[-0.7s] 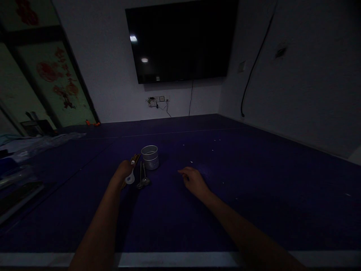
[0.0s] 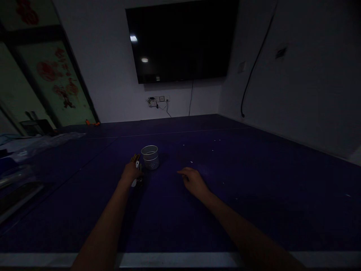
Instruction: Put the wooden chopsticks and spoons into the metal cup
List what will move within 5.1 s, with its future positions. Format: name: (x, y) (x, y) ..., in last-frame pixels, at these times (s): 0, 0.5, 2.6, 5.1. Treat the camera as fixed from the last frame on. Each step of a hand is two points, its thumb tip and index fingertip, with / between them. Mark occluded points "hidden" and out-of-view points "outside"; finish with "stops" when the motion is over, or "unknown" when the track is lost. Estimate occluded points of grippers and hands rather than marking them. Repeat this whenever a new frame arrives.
white ceramic spoon: (135, 176) (132, 168) hidden (139, 176)
bunch of metal spoons: (140, 173) (134, 171) hidden (132, 178)
left hand: (142, 175)/(137, 169) (134, 176)/(131, 169) unknown
right hand: (185, 177)/(174, 174) (186, 178)/(174, 174) (184, 178)/(174, 174) (201, 166)/(199, 165)

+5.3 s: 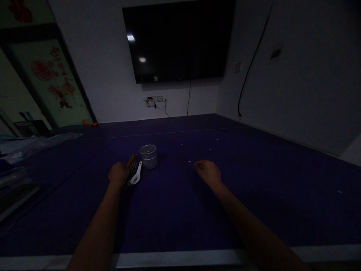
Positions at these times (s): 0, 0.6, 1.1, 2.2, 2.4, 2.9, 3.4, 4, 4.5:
left hand: (135, 165)/(127, 172) (134, 165)/(127, 173) (128, 170)/(126, 174) (126, 167)/(126, 168) (133, 167)/(127, 172) (133, 166)/(127, 170) (131, 167)/(127, 169) stops

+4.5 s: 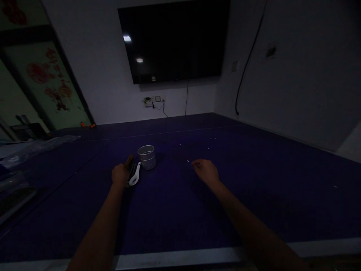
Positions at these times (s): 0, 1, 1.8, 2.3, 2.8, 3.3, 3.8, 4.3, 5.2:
bundle of wooden chopsticks: (126, 165) (122, 165) (120, 165) (137, 162) (164, 158) (179, 168) (182, 176) (182, 178) (176, 181)
left hand: (128, 168)/(125, 170) (125, 170)/(120, 168) (123, 169)/(118, 168) unknown
right hand: (193, 164)/(192, 165) (194, 164)/(192, 165) (193, 164)/(191, 165) (194, 164)/(192, 164) (189, 158)/(188, 168) (180, 162)/(178, 167) (181, 166)/(179, 172) (179, 167)/(181, 175) (179, 177)/(172, 174)

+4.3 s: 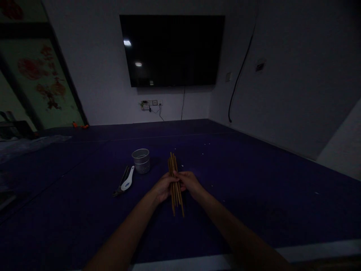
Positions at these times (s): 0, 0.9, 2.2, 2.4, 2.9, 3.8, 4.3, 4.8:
bundle of wooden chopsticks: (175, 183) (169, 186) stops
left hand: (180, 180)/(179, 174) (172, 174)/(175, 177) (167, 177)/(167, 182) (166, 177)/(165, 181) (163, 177)/(162, 179) (159, 179)/(159, 180) (165, 175)/(162, 177) (165, 178)/(164, 180)
right hand: (173, 172)/(174, 180) (172, 182)/(165, 179) (172, 183)/(166, 183) (171, 184)/(164, 183) (171, 186)/(164, 186) (170, 187)/(166, 184) (170, 186)/(165, 178) (171, 189)/(165, 183)

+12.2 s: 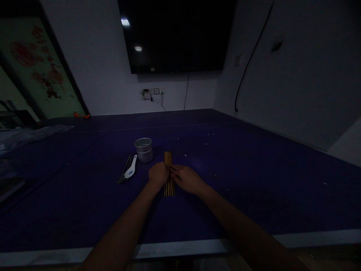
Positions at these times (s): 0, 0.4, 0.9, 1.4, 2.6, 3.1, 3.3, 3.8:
left hand: (168, 166)/(165, 170) (168, 166)/(165, 169) (167, 166)/(164, 169) (166, 165)/(164, 166) (167, 166)/(164, 168) (168, 166)/(165, 169) (168, 165)/(165, 167) (173, 162)/(169, 168)

